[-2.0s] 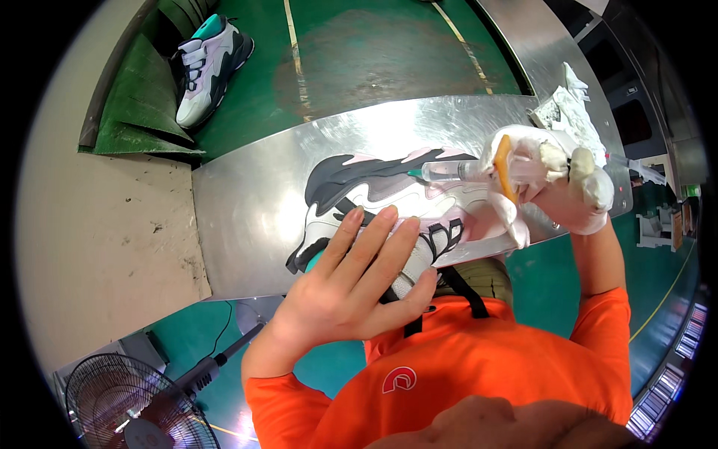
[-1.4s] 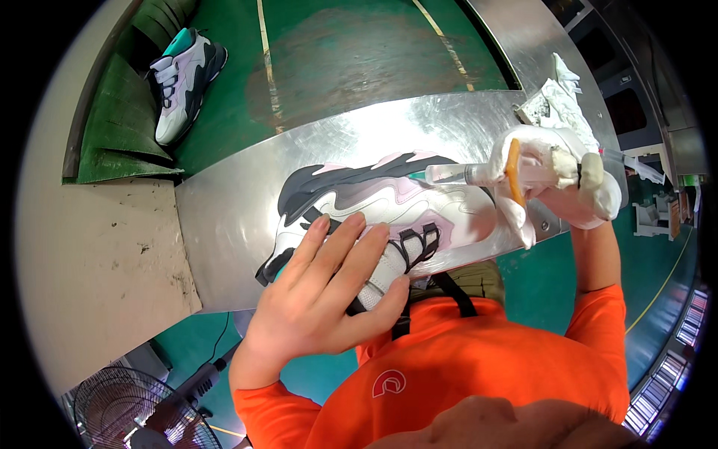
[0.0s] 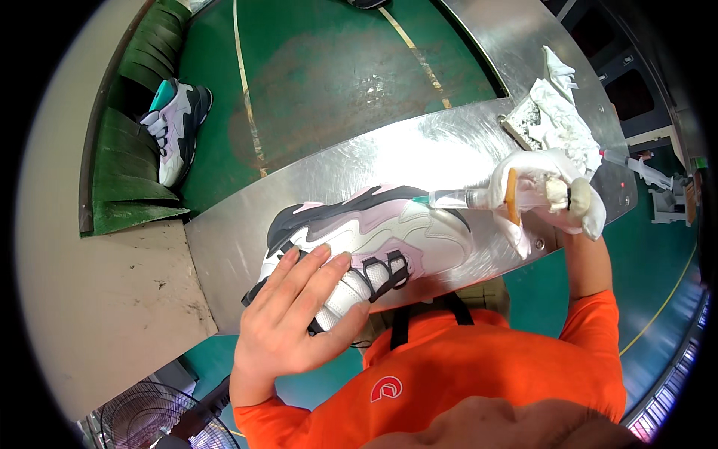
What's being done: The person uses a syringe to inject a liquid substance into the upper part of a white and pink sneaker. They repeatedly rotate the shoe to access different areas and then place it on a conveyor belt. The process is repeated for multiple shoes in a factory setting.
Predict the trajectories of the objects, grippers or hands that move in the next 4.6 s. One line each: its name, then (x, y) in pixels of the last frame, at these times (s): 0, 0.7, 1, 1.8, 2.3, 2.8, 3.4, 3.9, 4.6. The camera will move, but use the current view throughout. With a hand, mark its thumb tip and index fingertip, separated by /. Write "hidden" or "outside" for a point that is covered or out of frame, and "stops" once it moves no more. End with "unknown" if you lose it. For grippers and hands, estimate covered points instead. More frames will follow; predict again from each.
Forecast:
syringe with green tip: (482, 199) (494, 213) (493, 227) (528, 256) (526, 266) (506, 274) (460, 265) (460, 266) (468, 276)
white and pink sneaker: (361, 239) (367, 238) (366, 246) (369, 253) (382, 256) (383, 248) (366, 223) (422, 242) (371, 327)
left hand: (354, 316)/(354, 303) (351, 315)/(350, 300) (357, 326)/(362, 312) (368, 331)/(371, 323) (372, 329)/(378, 320) (352, 321)/(363, 302) (329, 283)/(318, 229) (420, 200)/(416, 159) (294, 225)/(310, 124)
right hand: (558, 206)/(500, 167) (540, 224)/(494, 201) (526, 232)/(498, 219) (571, 295)/(519, 255) (551, 289)/(521, 268) (514, 361)/(496, 279) (454, 354)/(455, 280) (450, 346)/(453, 280) (512, 376)/(465, 288)

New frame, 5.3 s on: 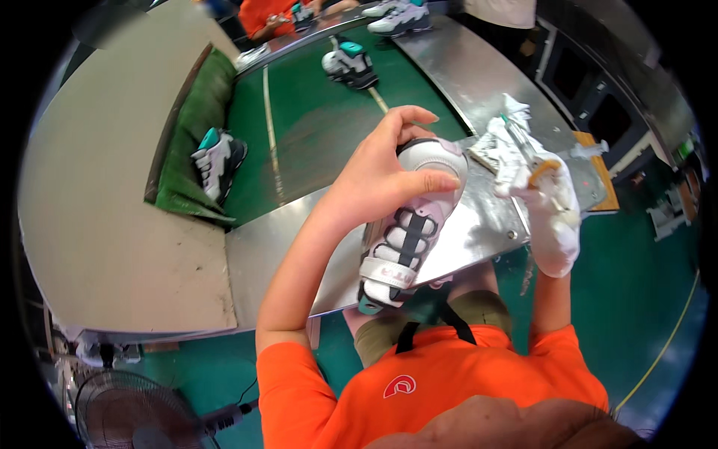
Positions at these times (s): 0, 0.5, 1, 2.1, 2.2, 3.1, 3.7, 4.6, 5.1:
syringe with green tip: (532, 157) (537, 148) (540, 146) (509, 181) (509, 180) (521, 181) (502, 190) (398, 210) (431, 212)
white and pink sneaker: (409, 224) (432, 242) (446, 206) hidden hidden (233, 161) stops
white and pink sneaker: (350, 65) (350, 65) (350, 65) (342, 77) (339, 85) (398, 218) (386, 250) (376, 251) (386, 249)
left hand: (448, 182)/(430, 121) (489, 214)/(475, 136) (439, 251)/(430, 161) (339, 49)/(312, 42) (344, 55)/(318, 51) (366, 269)/(389, 257) (370, 292)/(384, 284) (378, 283)/(387, 272) (378, 281)/(385, 271)
right hand: (548, 226)/(537, 155) (497, 202)/(527, 147) (502, 181)/(529, 143) (478, 222)/(501, 185) (479, 223)/(499, 186) (502, 218)/(510, 180) (504, 219)/(491, 190) (443, 200)/(402, 207) (474, 203)/(446, 191)

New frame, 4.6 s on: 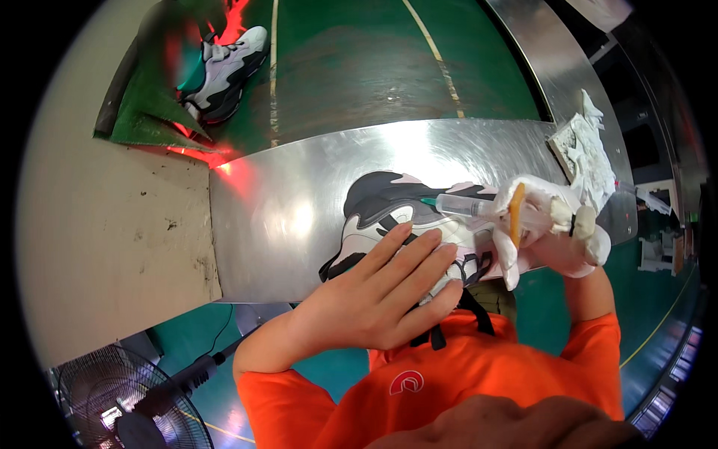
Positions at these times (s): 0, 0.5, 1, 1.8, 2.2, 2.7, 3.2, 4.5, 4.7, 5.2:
syringe with green tip: (494, 210) (507, 208) (524, 209) (545, 211) (561, 204) (488, 87) (524, 102) (545, 139) (552, 120) (495, 68)
white and pink sneaker: (409, 224) (446, 218) (462, 216) (478, 219) (480, 224) (481, 222) (482, 213) (473, 218) stops
left hand: (429, 291)/(450, 284) (430, 289)/(444, 281) (434, 286)/(445, 275) (432, 282)/(443, 267) (400, 281)/(436, 263) (404, 281)/(433, 266) (422, 282)/(437, 268) (429, 285)/(443, 268) (438, 284)/(444, 267) (431, 280)/(445, 264)
right hand: (567, 230)/(495, 203) (561, 219)/(533, 190) (597, 224)/(558, 190) (617, 239)/(565, 193) (618, 242)/(572, 184) (480, 159)/(478, 103) (511, 165)/(513, 117) (521, 230)/(538, 156) (528, 203)/(547, 130) (477, 141)/(483, 79)

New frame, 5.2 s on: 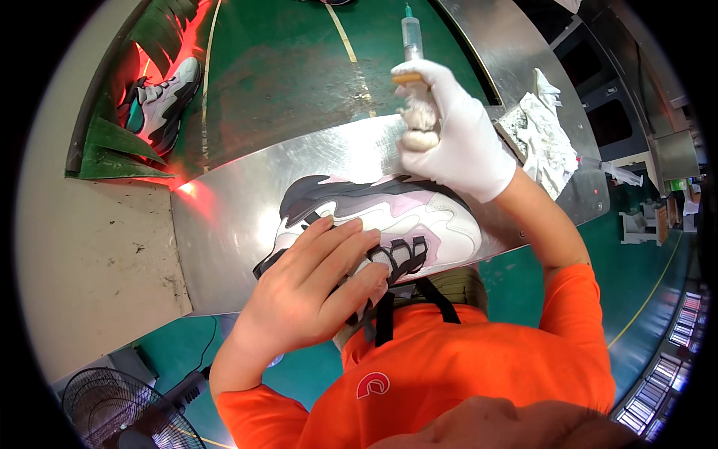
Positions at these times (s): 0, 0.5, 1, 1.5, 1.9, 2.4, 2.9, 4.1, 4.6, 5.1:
syringe with green tip: (414, 58) (403, 103) (425, 110) (435, 117) (462, 78) (357, 73) (305, 84) (396, 80) (404, 69) (558, 182)
left hand: (367, 282)/(373, 266) (364, 279)/(376, 256) (361, 280)/(374, 252) (361, 280)/(373, 251) (363, 282)/(374, 264) (367, 275)/(380, 257) (355, 284)/(375, 255) (350, 283)/(372, 259) (346, 285)/(371, 258) (370, 285)/(376, 275)
right hand: (404, 136)/(401, 72) (379, 181)/(391, 116) (404, 177)/(411, 117) (419, 177)/(423, 127) (438, 148)/(446, 89) (357, 142)/(349, 99) (322, 136)/(311, 110) (398, 124)/(390, 89) (403, 140)/(392, 92) (535, 233)/(553, 181)

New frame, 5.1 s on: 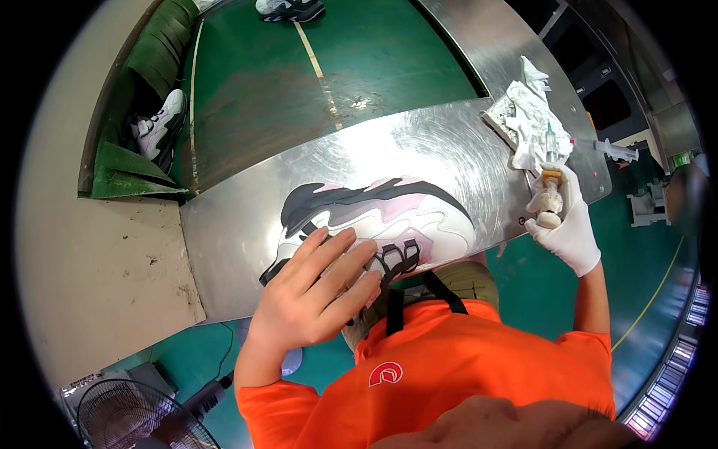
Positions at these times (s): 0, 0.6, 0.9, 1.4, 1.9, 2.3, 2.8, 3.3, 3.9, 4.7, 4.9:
syringe with green tip: (551, 166) (524, 199) (494, 200) (487, 196) (494, 204) (502, 210) (515, 224) (520, 241) (520, 238) (496, 248) (480, 244)
white and pink sneaker: (372, 227) (376, 224) (379, 221) (377, 218) (384, 221) (385, 223) (383, 242) (388, 242) (390, 232) (396, 213) (391, 203)
left hand: (366, 282)/(370, 271) (366, 282)/(370, 270) (368, 281)/(372, 269) (367, 281)/(372, 268) (348, 288)/(359, 268) (351, 294)/(355, 271) (381, 312)/(376, 297) (383, 309)/(379, 297) (381, 299)/(377, 285) (377, 279)/(370, 249) (365, 262)/(346, 212)
right hand: (532, 220)/(545, 166) (576, 264)/(524, 198) (595, 244)/(503, 193) (586, 232)/(487, 197) (572, 245)/(494, 203) (568, 257)/(497, 212) (583, 267)/(506, 229) (578, 281)/(508, 239) (566, 287)/(507, 237) (503, 338)/(490, 254) (482, 325)/(479, 250)

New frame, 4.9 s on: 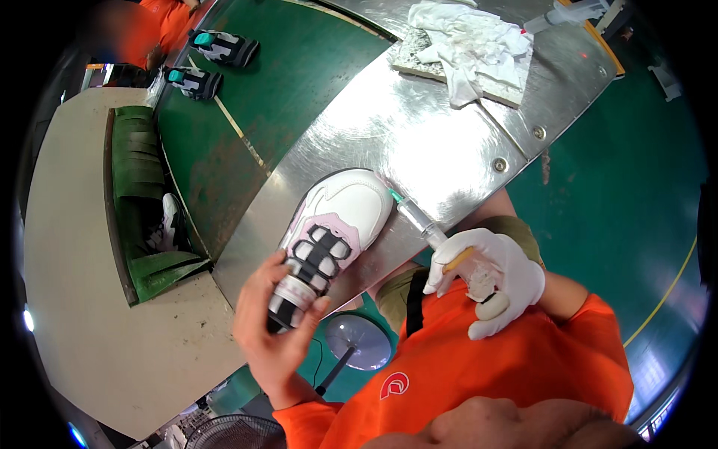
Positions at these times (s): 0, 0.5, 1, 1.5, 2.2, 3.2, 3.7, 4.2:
syringe with green tip: (441, 242) (431, 236) (425, 230) (320, 257) (258, 104) (446, 85) (492, 87) (507, 92)
white and pink sneaker: (330, 236) (321, 229) (313, 232) (287, 254) (288, 242) (253, 175) (193, 192) (190, 201)
left hand: (324, 300)/(284, 269) (303, 298)/(277, 238) (361, 185)/(369, 164) (219, 236)/(224, 166) (225, 222)/(206, 178) (179, 185)/(169, 174) (187, 191)/(179, 204) (199, 69)/(190, 70)
right hand: (467, 333)/(435, 254) (450, 311)/(430, 261) (443, 309)/(423, 251) (419, 346)/(339, 283) (359, 237)/(280, 82) (427, 133)/(432, 70) (473, 136)/(487, 75) (480, 161)/(504, 96)

